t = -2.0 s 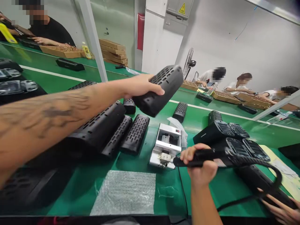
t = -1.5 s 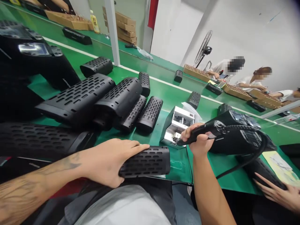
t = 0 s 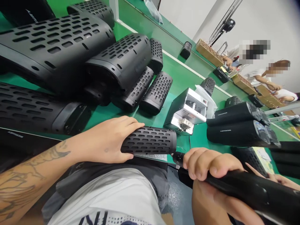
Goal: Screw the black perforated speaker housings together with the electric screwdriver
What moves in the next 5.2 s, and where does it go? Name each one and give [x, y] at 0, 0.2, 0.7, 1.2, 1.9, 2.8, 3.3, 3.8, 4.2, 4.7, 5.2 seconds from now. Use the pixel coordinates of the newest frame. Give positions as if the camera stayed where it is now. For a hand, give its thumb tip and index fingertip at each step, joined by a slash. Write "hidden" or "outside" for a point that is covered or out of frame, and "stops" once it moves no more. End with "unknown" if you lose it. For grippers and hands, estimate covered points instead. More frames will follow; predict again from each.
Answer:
black electric screwdriver: [234, 184] [222, 175] [242, 153] [227, 129] [236, 135] outside hidden hidden [225, 198] [189, 183] [192, 191]
left hand: [130, 151]/[144, 128] [129, 152]/[143, 130] [130, 151]/[145, 127] [127, 145]/[137, 129] [136, 142]/[144, 132] [161, 149]/[167, 154] unknown
right hand: [259, 207]/[211, 174] [245, 190]/[211, 184] outside/[240, 142] [263, 139]/[224, 123] [268, 151]/[229, 127] unknown

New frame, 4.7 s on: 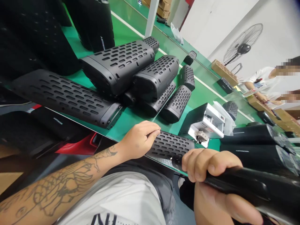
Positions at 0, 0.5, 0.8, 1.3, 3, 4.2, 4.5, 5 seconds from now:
black electric screwdriver: [232, 181] [233, 190] [273, 189] [263, 202] hidden [255, 147] [288, 195] [271, 189]
black perforated speaker housing: [166, 146] [165, 146] [168, 146] [169, 145] [159, 148] [167, 144] stops
left hand: [158, 130]/[161, 135] [158, 130]/[161, 135] [163, 142]/[169, 144] [159, 153]/[167, 156] [147, 162]/[151, 140] [162, 156]/[175, 133] [162, 154]/[173, 132] [159, 155]/[174, 133]
right hand: outside/[213, 176] outside/[204, 182] unknown

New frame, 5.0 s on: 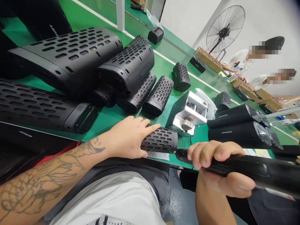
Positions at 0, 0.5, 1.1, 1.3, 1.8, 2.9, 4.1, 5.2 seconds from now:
black electric screwdriver: [234, 166] [218, 168] [239, 154] [232, 124] [228, 126] [197, 173] [235, 132] hidden
black perforated speaker housing: [152, 140] [152, 141] [151, 138] [150, 137] [148, 136] [149, 137] [148, 139] [153, 138]
left hand: [145, 151]/[158, 126] [142, 149]/[148, 133] [142, 149]/[149, 129] [142, 148]/[149, 126] [136, 150]/[148, 126] [132, 149]/[131, 120] [132, 151]/[132, 124] [135, 155]/[133, 124]
right hand: [255, 193]/[219, 160] [218, 194]/[203, 172] [263, 168]/[230, 150] [243, 121]/[227, 119] [234, 122]/[222, 121] unknown

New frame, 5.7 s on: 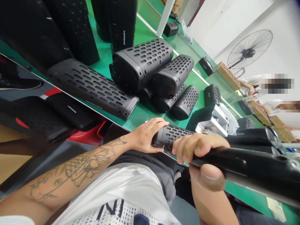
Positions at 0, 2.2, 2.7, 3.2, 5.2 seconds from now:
black electric screwdriver: [230, 164] [263, 139] [250, 139] [251, 148] [182, 158]
black perforated speaker housing: [172, 137] [212, 95] stops
black perforated speaker housing: [212, 95] [227, 99] [245, 90] [201, 106] [108, 189]
left hand: [162, 150]/[169, 124] [231, 145]/[232, 142] [280, 91]/[255, 92] [257, 123]/[211, 80] outside/[62, 168]
right hand: [206, 172]/[199, 160] outside [281, 156]/[267, 144] [266, 149]/[249, 144] [177, 167]/[160, 147]

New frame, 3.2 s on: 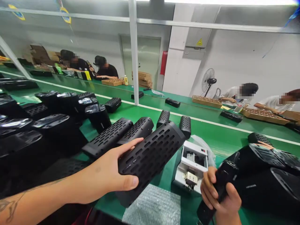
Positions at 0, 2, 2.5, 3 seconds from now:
black electric screwdriver: [218, 191] outside outside outside
black perforated speaker housing: [148, 161] outside outside outside
right hand: [231, 186]/[215, 184] outside outside outside/[149, 199]

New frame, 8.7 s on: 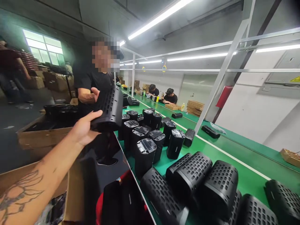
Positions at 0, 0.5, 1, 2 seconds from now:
black perforated speaker housing: hidden [280, 200] [280, 200] outside

